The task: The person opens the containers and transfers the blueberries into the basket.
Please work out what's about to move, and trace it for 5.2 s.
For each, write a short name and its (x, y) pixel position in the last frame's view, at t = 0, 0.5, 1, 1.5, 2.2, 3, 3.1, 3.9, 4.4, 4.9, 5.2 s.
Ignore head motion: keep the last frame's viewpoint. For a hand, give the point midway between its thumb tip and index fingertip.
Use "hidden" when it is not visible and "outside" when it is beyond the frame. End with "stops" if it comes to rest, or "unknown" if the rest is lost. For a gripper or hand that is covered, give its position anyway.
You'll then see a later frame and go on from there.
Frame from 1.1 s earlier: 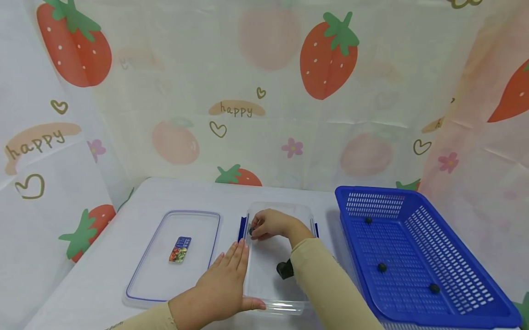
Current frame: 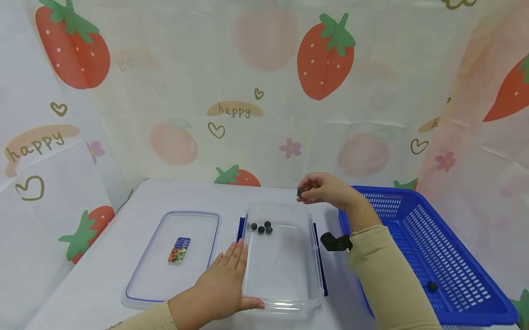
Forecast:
blueberry: (299, 192) (346, 195) (368, 218) (375, 230) (371, 246) stops
right hand: (294, 191) (338, 194) (359, 215) (365, 226) (368, 229) (363, 203) (357, 200) (288, 199) (260, 206) (255, 217) (256, 221)

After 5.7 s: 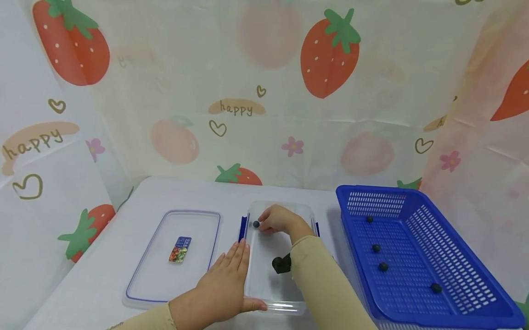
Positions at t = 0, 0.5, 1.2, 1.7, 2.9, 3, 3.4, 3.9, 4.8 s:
blueberry: (256, 224) (255, 228) (253, 226) (254, 219) (309, 194) (320, 192) (365, 196) (387, 211) (403, 227)
right hand: (256, 221) (256, 225) (252, 222) (253, 216) (303, 194) (314, 192) (355, 195) (375, 209) (389, 223)

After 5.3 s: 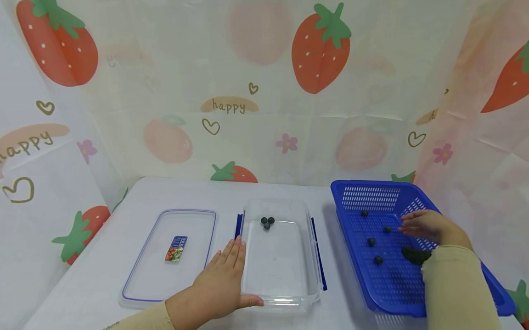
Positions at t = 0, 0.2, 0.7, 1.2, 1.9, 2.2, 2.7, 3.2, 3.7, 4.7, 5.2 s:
blueberry: (266, 225) (266, 225) (266, 225) (266, 225) (266, 225) (266, 225) (266, 225) (263, 230) (265, 233) (250, 242) (250, 242)
right hand: (388, 218) (389, 214) (375, 188) (329, 179) (270, 199) (263, 210) (266, 219) (263, 226) (262, 229) (257, 231) (250, 233)

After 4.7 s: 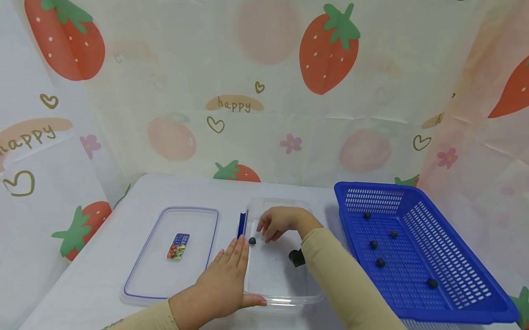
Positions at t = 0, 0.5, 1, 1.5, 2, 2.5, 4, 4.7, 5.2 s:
blueberry: (252, 241) (252, 241) (252, 238) (251, 223) (273, 201) (332, 195) (420, 308) stops
right hand: (259, 231) (253, 232) (252, 236) (250, 219) (270, 200) (323, 195) (370, 247) (356, 212) (315, 193)

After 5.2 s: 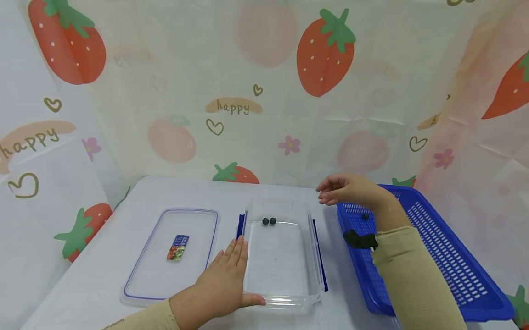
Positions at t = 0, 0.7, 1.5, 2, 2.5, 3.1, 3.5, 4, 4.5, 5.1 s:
blueberry: (265, 221) (265, 221) (265, 221) (261, 221) (253, 222) (251, 219) (255, 207) (274, 191) (318, 183) (359, 195)
right hand: (313, 193) (270, 199) (264, 212) (261, 218) (252, 222) (249, 215) (252, 205) (270, 191) (311, 183) (350, 193)

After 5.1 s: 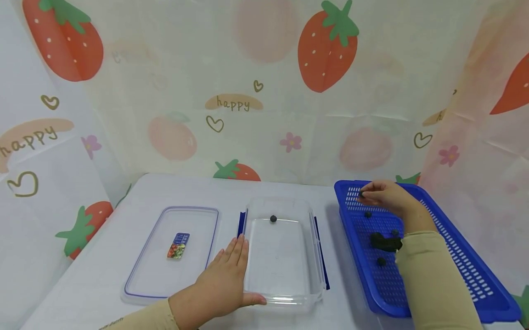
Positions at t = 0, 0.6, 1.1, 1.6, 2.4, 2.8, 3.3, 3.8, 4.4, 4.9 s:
blueberry: (361, 193) (356, 218) hidden hidden hidden hidden hidden hidden hidden hidden
blueberry: (274, 218) (274, 218) (274, 218) (274, 218) (274, 218) (274, 218) (271, 219) (257, 219) (254, 220) (252, 218)
right hand: (352, 191) (362, 203) (361, 198) (345, 180) (286, 189) (273, 203) (266, 211) (259, 219) (252, 219) (250, 215)

